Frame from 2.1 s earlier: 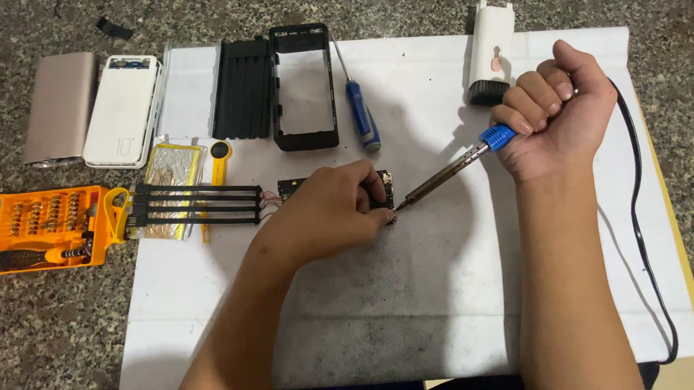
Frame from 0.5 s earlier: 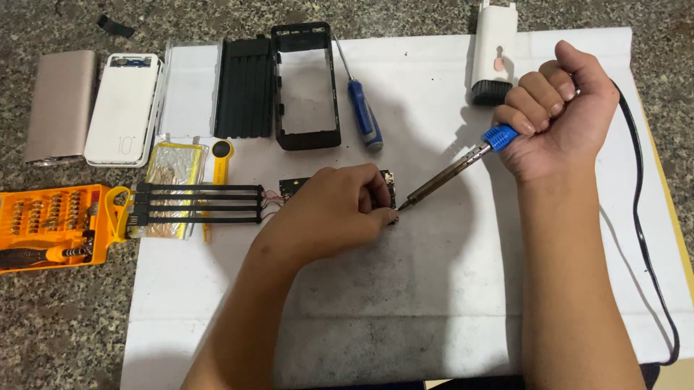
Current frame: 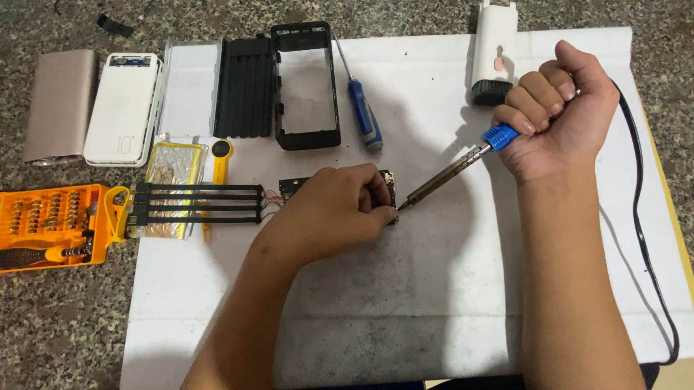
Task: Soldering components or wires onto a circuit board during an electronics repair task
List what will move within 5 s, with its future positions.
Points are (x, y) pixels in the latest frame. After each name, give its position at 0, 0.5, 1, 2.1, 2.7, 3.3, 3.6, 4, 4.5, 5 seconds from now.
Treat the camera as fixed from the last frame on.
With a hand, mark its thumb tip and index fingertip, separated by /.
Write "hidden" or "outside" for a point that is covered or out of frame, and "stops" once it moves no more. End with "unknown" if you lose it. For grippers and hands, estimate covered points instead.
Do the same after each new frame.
left hand: (389, 215)/(384, 213) (390, 214)/(385, 214) (390, 215)/(386, 215) (384, 215)/(384, 220) (376, 211)/(375, 223) (382, 214)/(383, 218) stops

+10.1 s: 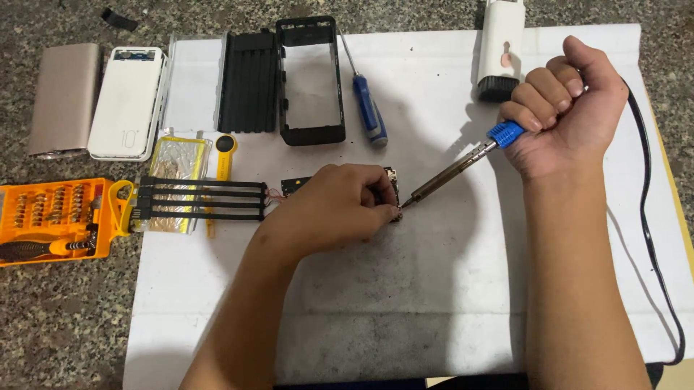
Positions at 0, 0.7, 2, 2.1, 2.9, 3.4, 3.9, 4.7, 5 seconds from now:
blue-handled soldering iron: (497, 140) (495, 140) (495, 142) (495, 142) (495, 141) (494, 140) (496, 142) (518, 129) (517, 126)
black circuit board with attached cables: (340, 198) (340, 198) (339, 198) (339, 198) (339, 198) (339, 197) (346, 200) (361, 190) (364, 190)
left hand: (388, 211)/(391, 216) (389, 213)/(390, 217) (389, 213)/(385, 218) (390, 213)/(385, 218) (387, 211)/(388, 218) (386, 212)/(382, 217) (352, 189)/(351, 192) (383, 200)/(375, 180) (387, 197)/(383, 181)
right hand: (565, 46)/(579, 95) (562, 48)/(576, 96) (559, 46)/(579, 100) (560, 46)/(580, 100) (557, 48)/(577, 101) (557, 48)/(576, 99) (559, 49)/(574, 97) (599, 41)/(605, 89) (597, 41)/(602, 93)

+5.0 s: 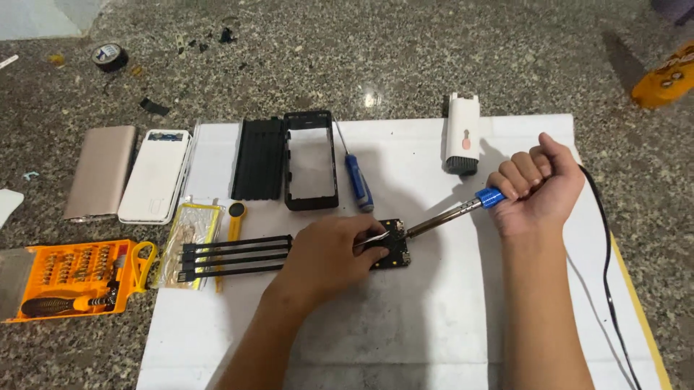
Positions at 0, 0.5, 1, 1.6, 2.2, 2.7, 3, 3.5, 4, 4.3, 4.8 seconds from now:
blue-handled soldering iron: (487, 198) (497, 206) (502, 203) (501, 202) (501, 201) (501, 202) (503, 200) (494, 200) stops
left hand: (383, 252)/(379, 238) (374, 242)/(373, 234) (377, 238)/(382, 223) (377, 241)/(380, 233) (373, 244)/(378, 238) stops
right hand: (540, 141)/(548, 178) (570, 142)/(571, 189) (578, 136)/(578, 185) (576, 136)/(575, 183) (572, 137)/(573, 181) (574, 139)/(573, 183) (574, 139)/(575, 183) (558, 139)/(561, 183) (557, 142)/(560, 184) (561, 144)/(559, 186) (571, 148)/(567, 194)

